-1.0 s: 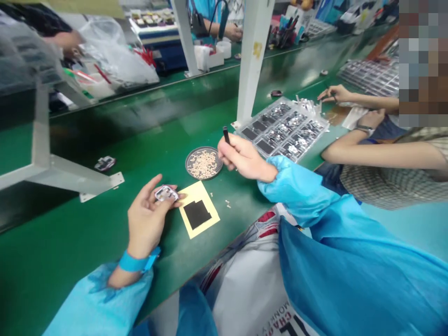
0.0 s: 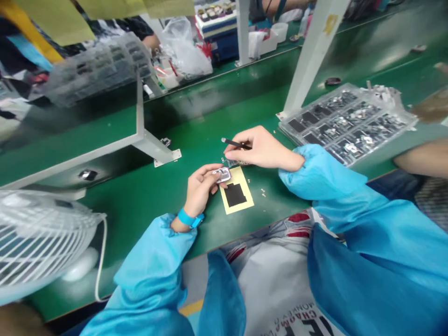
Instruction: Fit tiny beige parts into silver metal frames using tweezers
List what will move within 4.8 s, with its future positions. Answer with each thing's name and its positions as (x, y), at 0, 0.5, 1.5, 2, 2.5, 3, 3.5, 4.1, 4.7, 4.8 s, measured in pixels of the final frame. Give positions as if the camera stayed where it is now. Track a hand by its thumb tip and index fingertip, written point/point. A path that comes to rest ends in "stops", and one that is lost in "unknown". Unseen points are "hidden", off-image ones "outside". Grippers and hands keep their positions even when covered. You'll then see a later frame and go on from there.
black tweezers: (237, 144) (240, 152) (238, 154) (239, 155) (237, 156) (235, 159) (236, 158) (242, 152) (233, 169) (233, 169)
silver metal frame: (222, 175) (211, 163) (210, 162) (209, 161) (206, 163) (210, 165) (214, 165) (216, 164) (214, 168) (215, 168)
small circuit board module: (230, 161) (208, 159) (210, 160) (209, 159) (206, 161) (210, 163) (213, 163) (216, 163) (214, 166) (215, 167)
left hand: (221, 172)/(222, 166) (223, 176)/(219, 157) (227, 174)/(220, 158) (225, 173)/(218, 159) (225, 173)/(219, 159) (228, 175)/(226, 163) stops
right hand: (227, 156)/(227, 156) (227, 168)/(229, 167) (226, 167)/(230, 172) (224, 170)/(229, 164) (224, 172)/(229, 161) (219, 173)/(227, 173) (217, 172)/(229, 170) (228, 159)/(228, 161) (228, 174)/(224, 172) (230, 171)/(227, 170)

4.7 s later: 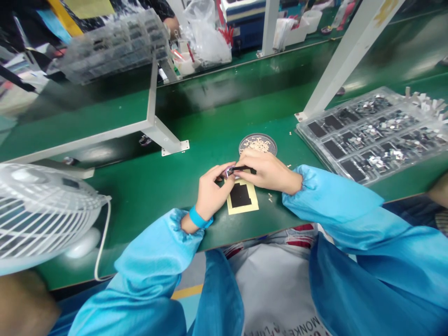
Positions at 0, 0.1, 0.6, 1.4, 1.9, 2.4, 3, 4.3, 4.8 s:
black tweezers: (243, 169) (243, 169) (260, 144) (251, 165) (250, 166) stops
silver metal frame: (230, 174) (230, 174) (212, 137) (171, 127) stops
small circuit board module: (230, 172) (230, 172) (212, 136) (170, 125) stops
left hand: (234, 175)/(237, 164) (233, 174)/(236, 164) (213, 140)/(210, 132) (227, 153)/(226, 162) (221, 148)/(222, 158) (218, 152)/(217, 137) (223, 154)/(227, 149) stops
right hand: (237, 174)/(233, 171) (239, 171)/(236, 169) (253, 146)/(250, 145) (242, 168)/(245, 171) (242, 170)/(246, 173) stops

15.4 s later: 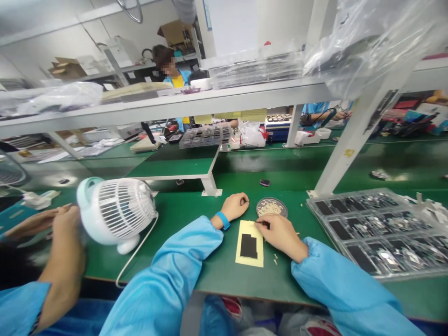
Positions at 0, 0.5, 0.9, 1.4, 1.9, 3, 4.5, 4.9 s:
black tweezers: (263, 223) (271, 208) (270, 206) (267, 210) (271, 212) (267, 218) (275, 218) (274, 218)
silver metal frame: (265, 183) (265, 183) (264, 185) (259, 183) (248, 200) (245, 221) (247, 219) (249, 222)
left hand: (247, 203)/(249, 203) (270, 185)/(260, 180) (255, 188)/(254, 183) (262, 185)/(256, 181) (246, 196)/(250, 195) (253, 228)/(255, 226) (255, 227)/(257, 218) (259, 229)/(262, 220)
right hand: (258, 223)/(256, 226) (265, 208)/(270, 221) (264, 206)/(263, 220) (261, 210)/(261, 223) (262, 214)/(264, 214) (259, 223)/(261, 222) (263, 223)/(263, 220) (262, 222)/(264, 219)

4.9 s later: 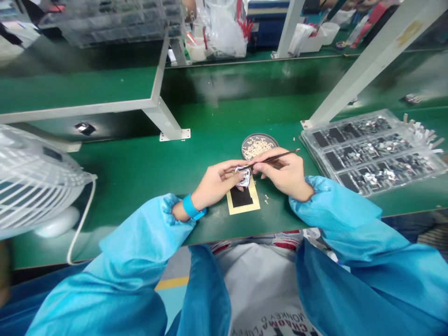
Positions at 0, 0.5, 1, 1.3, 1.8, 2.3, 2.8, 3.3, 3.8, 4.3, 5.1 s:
black tweezers: (270, 160) (267, 155) (272, 155) (277, 148) (372, 118) (303, 110) (257, 159) (261, 154) (256, 157) stops
silver metal frame: (243, 176) (243, 175) (238, 169) (235, 165) (232, 167) (232, 170) (238, 184) (238, 167) stops
small circuit board module: hidden hidden hidden hidden (351, 129) (287, 129) (243, 165) (238, 164) stops
left hand: (248, 176)/(250, 163) (248, 174)/(249, 159) (239, 163)/(240, 153) (233, 159)/(236, 151) (239, 163)/(235, 159) (241, 163)/(236, 162) (246, 171)/(244, 174) (232, 163)/(239, 156) (235, 169)/(238, 151) (239, 170)/(237, 149) (240, 172)/(238, 151)
right hand: (253, 167)/(255, 163) (256, 157)/(258, 155) (256, 163)/(259, 160) (269, 152)/(268, 155) (352, 128)/(358, 124) (294, 123)/(299, 127) (243, 166)/(246, 163) (247, 163)/(247, 167) (242, 165)/(250, 176) stops

